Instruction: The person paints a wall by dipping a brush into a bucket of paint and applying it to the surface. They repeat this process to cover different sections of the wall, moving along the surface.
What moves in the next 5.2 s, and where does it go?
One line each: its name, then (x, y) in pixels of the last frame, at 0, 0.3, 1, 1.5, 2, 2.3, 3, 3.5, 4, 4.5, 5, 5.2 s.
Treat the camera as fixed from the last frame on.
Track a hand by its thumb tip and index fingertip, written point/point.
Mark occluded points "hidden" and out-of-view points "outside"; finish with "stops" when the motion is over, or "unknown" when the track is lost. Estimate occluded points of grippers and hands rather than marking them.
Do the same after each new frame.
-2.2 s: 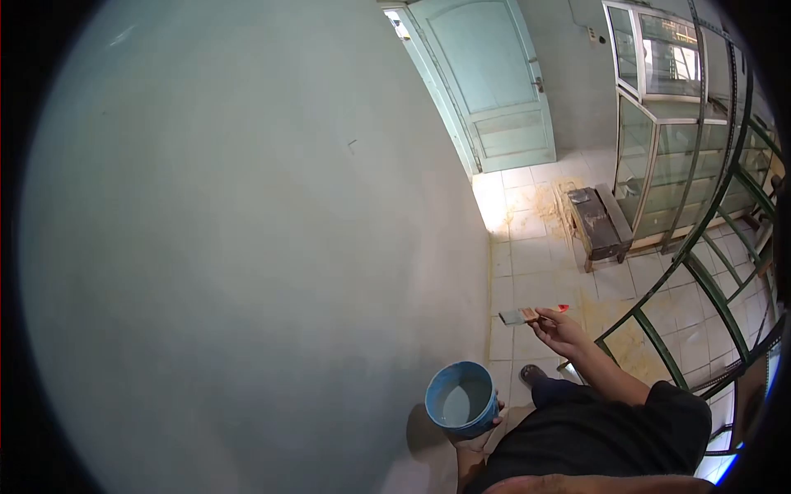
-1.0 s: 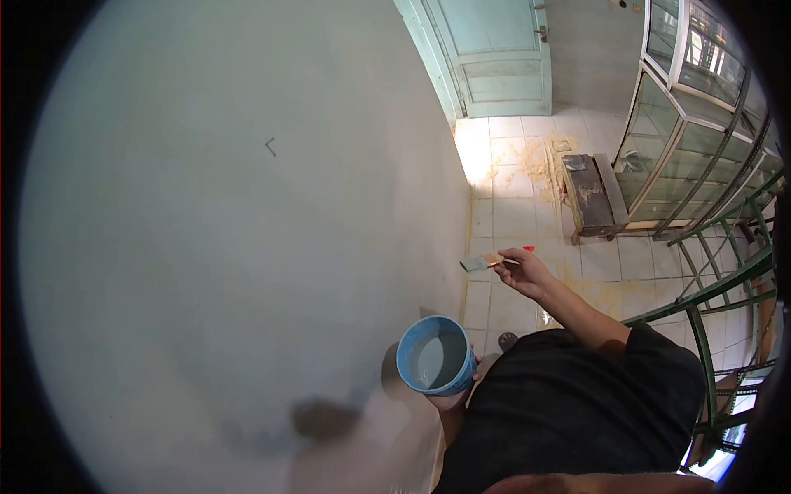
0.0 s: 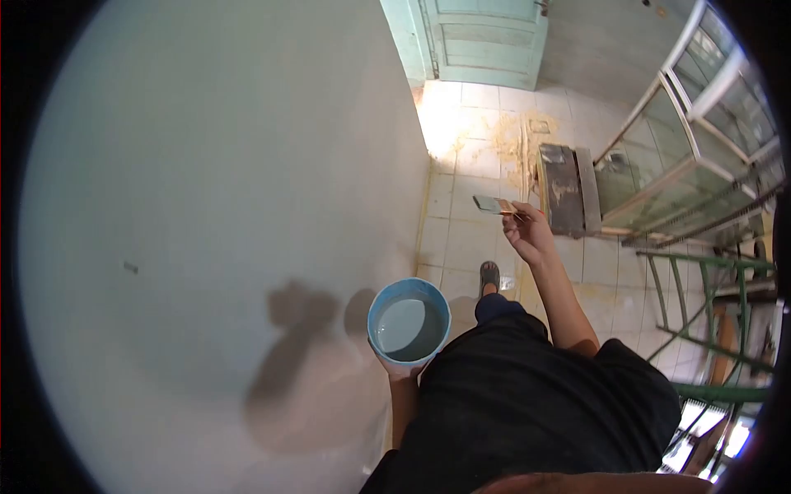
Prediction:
blue paint bucket: (408, 322) (438, 249) (424, 158) (427, 115) (446, 87) (449, 93) (454, 112) (449, 115) stops
paintbrush with red-tipped wooden handle: (508, 207) (529, 140) (475, 62) (448, 34) (455, 24) (453, 30) (447, 79) (444, 80) (454, 68) (444, 79) (458, 66) (463, 69)
left hand: (375, 328)/(414, 303) (401, 261)/(433, 237) (380, 170)/(406, 156) (401, 129)/(417, 112) (420, 101)/(430, 86) (421, 117)/(427, 95) (427, 141)/(429, 118) (423, 144)/(428, 120) (421, 148)/(427, 121) stops
right hand: (517, 204)/(512, 208) (536, 132)/(532, 134) (477, 57)/(478, 59) (448, 36)/(446, 37) (461, 26)/(456, 26) (459, 33)/(454, 32) (453, 78)/(446, 78) (450, 80)/(443, 79) (461, 71)/(456, 69) (450, 82)/(444, 82) (465, 69)/(459, 68) (470, 71)/(463, 70)

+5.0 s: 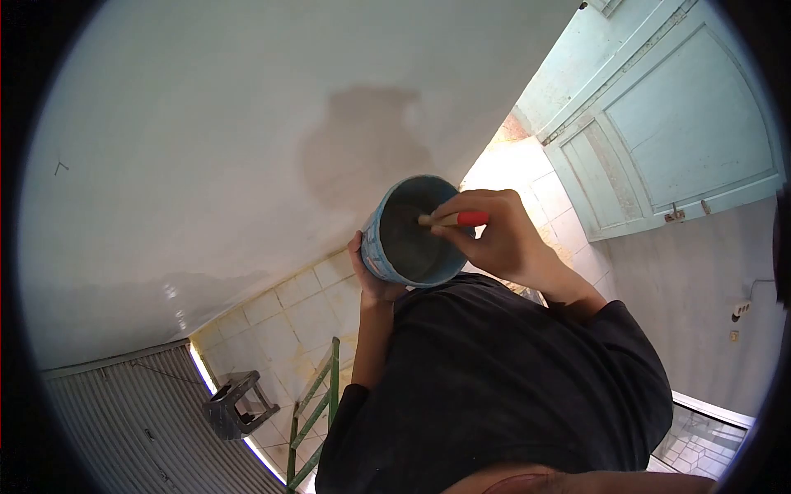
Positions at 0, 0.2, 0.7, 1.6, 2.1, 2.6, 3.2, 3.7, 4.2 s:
blue paint bucket: (413, 232) (416, 231) (420, 233) (418, 235) (411, 236) (407, 237) (401, 239) (386, 241) (399, 212)
paintbrush with red-tipped wooden handle: (442, 220) (444, 228) (456, 225) (460, 215) (446, 222) (441, 220) (446, 200) (443, 193) (594, 31)
left hand: (354, 233)/(395, 215) (357, 232)/(397, 214) (361, 234)/(402, 215) (356, 235)/(398, 217) (351, 237)/(392, 218) (344, 239)/(387, 220) (339, 239)/(379, 219) (333, 245)/(379, 217) (365, 222)/(397, 194)
right hand: (445, 231)/(440, 223) (447, 237)/(443, 229) (451, 230)/(452, 224) (455, 216)/(460, 213) (441, 227)/(446, 223) (442, 208)/(444, 208) (462, 182)/(457, 194) (453, 187)/(442, 182) (603, 33)/(596, 31)

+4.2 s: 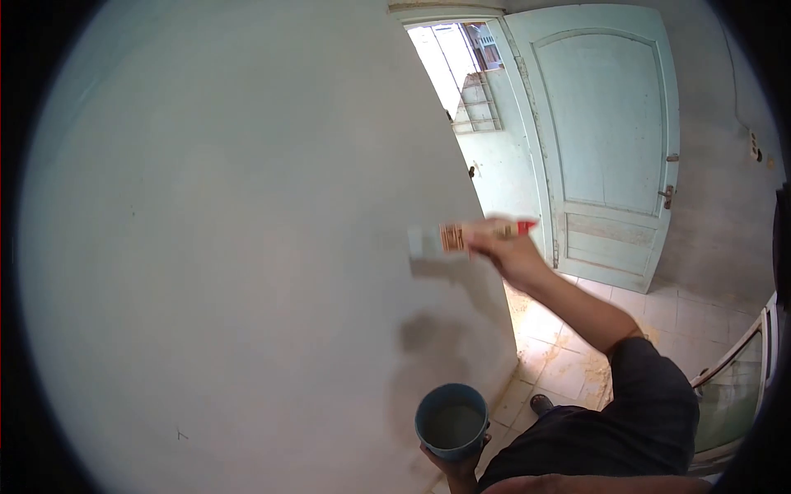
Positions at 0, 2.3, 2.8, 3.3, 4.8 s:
blue paint bucket: (451, 422) hidden hidden hidden (442, 362)

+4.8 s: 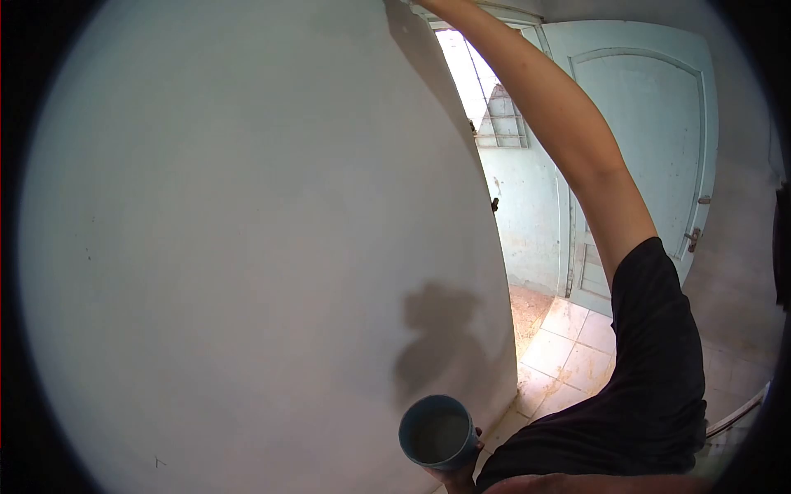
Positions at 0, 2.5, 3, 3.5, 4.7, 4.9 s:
paintbrush with red-tipped wooden handle: hidden hidden hidden outside outside (329, 32)

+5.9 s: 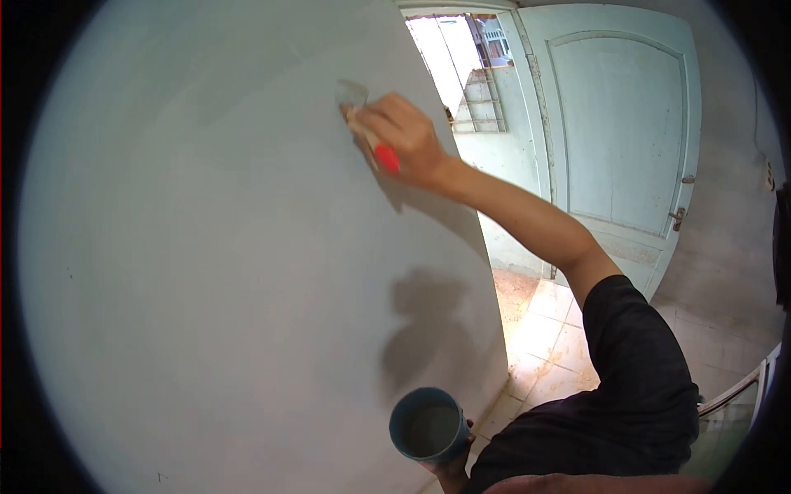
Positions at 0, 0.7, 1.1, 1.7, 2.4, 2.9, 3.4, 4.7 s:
blue paint bucket: (428, 425) (425, 418) (438, 425) (437, 426) (442, 421) (447, 413) (458, 395) (470, 361)
paintbrush with red-tipped wooden handle: (366, 127) (437, 331) (422, 423) (423, 415) (428, 394) (453, 367) (472, 355) (441, 72)
left hand: (421, 444)/(429, 409) (428, 434)/(408, 417) (395, 450)/(413, 423) (394, 448)/(412, 424) (398, 443)/(419, 418) (408, 431)/(422, 408) (430, 409)/(435, 384) (432, 375)/(450, 343)
right hand: (364, 128)/(361, 117) (431, 342)/(424, 329) (432, 430)/(424, 427) (428, 423)/(417, 420) (428, 406)/(424, 401) (452, 366)/(450, 363) (472, 362)/(469, 359) (437, 70)/(436, 58)

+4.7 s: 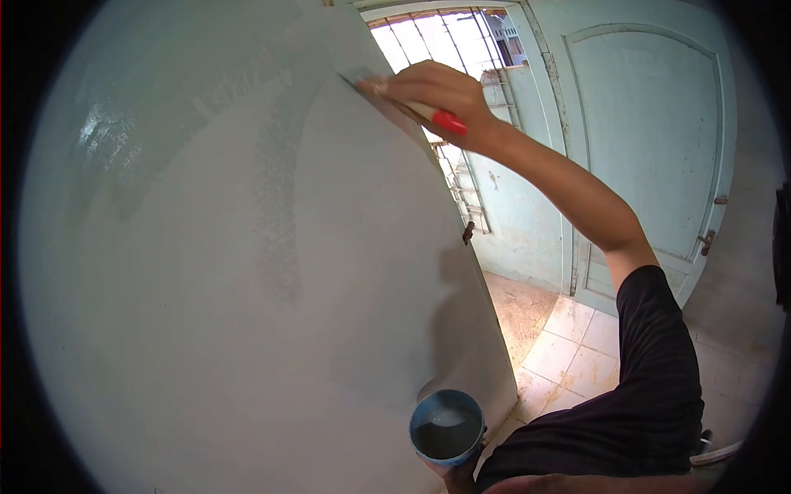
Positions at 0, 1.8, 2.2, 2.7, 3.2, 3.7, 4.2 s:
blue paint bucket: (447, 427) hidden (452, 433) (450, 436) (448, 439) (439, 449) (432, 463)
paintbrush with red-tipped wooden handle: (398, 100) hidden (472, 220) (416, 115) (357, 32) (437, 246) hidden

